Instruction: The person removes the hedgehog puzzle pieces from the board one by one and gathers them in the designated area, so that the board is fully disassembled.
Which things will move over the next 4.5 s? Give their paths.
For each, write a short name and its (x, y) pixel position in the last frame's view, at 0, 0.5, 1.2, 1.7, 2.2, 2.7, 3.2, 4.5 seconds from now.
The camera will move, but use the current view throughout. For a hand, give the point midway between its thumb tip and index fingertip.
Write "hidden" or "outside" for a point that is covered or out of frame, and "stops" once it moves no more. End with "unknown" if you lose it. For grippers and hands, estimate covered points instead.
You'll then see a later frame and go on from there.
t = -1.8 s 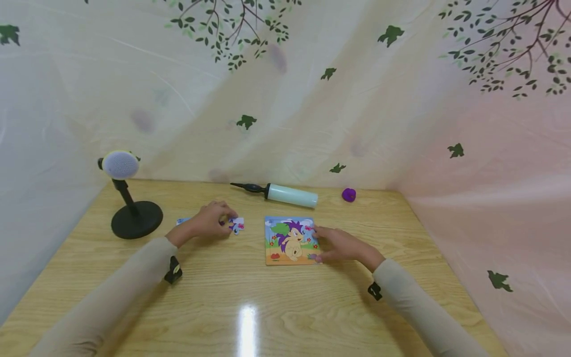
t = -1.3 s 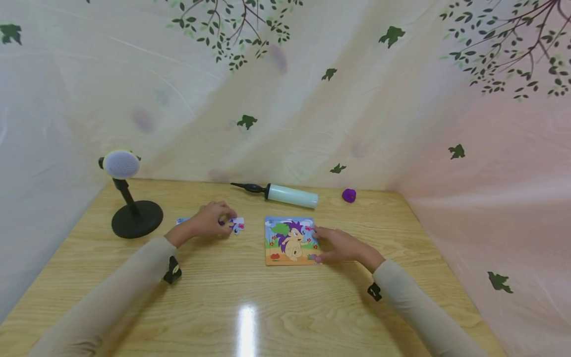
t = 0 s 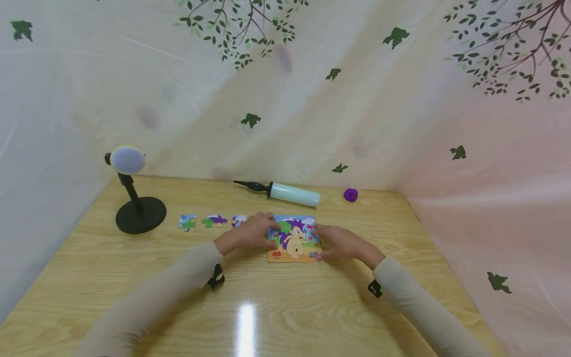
puzzle edge piece with grass and purple spines: (277, 238) (277, 237) (277, 236) (278, 236) (278, 236) (266, 233) (230, 232) (187, 242)
left hand: (281, 239) (281, 239) (284, 237) (284, 237) (282, 235) (264, 232) (229, 231) (186, 244)

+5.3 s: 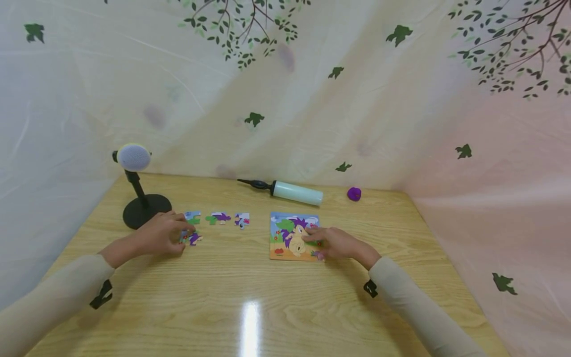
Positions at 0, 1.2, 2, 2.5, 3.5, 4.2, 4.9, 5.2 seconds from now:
left hand: (191, 239) (271, 228) (295, 238) (296, 236) (297, 232) (297, 233) stops

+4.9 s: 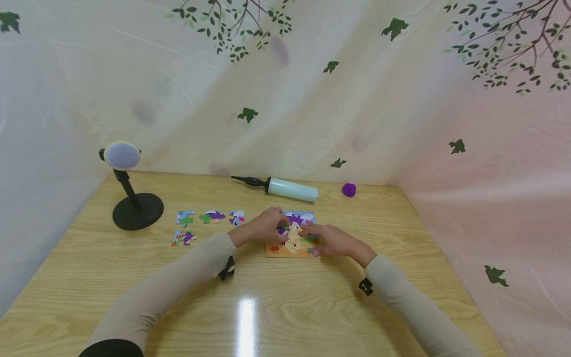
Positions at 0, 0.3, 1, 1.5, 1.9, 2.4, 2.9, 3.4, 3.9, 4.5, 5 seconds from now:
puzzle centre piece with hedgehog face: (293, 231) (292, 231) (277, 230) (248, 228) (227, 232) (212, 236) stops
left hand: (290, 233) (289, 234) (273, 231) (244, 230) (222, 233) (208, 236) (206, 237) (205, 238) (205, 239) (213, 237) (242, 237)

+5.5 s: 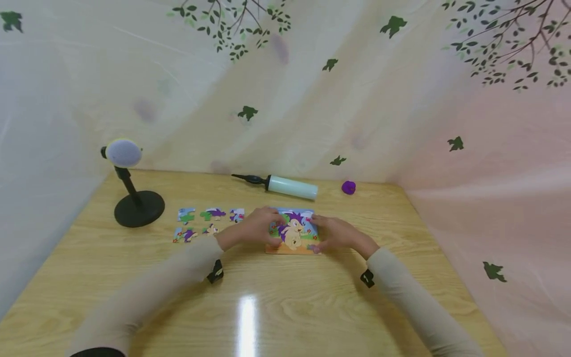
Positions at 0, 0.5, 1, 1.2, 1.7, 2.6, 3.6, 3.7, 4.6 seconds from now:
puzzle edge piece with blue sky and small flower: (308, 231) (308, 231) (308, 231) (308, 231) (307, 231) (306, 229) (305, 231) (305, 231) (294, 229)
left hand: (284, 235) (301, 230) (301, 234) (301, 234) (301, 232) (301, 228) (304, 233) (305, 233) (293, 232)

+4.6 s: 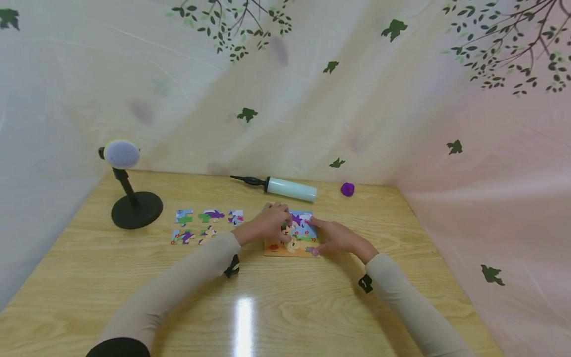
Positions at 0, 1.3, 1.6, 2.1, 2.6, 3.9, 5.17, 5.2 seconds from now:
puzzle edge piece with blue sky and small flower: (293, 231) (242, 235) (235, 237) (233, 237) (234, 237) (235, 236) hidden hidden
left hand: (292, 234) (239, 236) (232, 238) (229, 240) (230, 239) (232, 238) (274, 247) (274, 247)

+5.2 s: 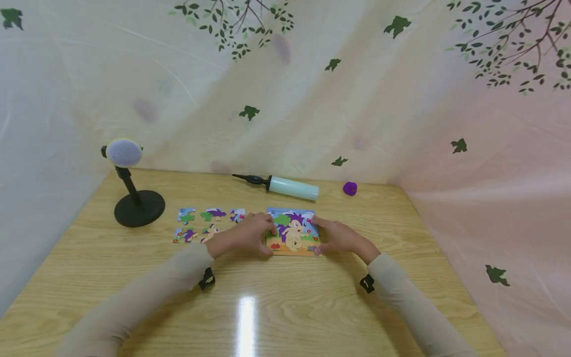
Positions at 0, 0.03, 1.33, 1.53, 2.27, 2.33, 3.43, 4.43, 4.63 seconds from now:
orange puzzle corner piece with red apples: (276, 246) (276, 246) (275, 246) (274, 246) (275, 244) (275, 244) (273, 244) (236, 241) (234, 246)
left hand: (275, 246) (275, 246) (275, 247) (275, 247) (277, 244) (277, 243) (275, 243) (234, 241) (231, 247)
right hand: (313, 234) (313, 234) (305, 244) stops

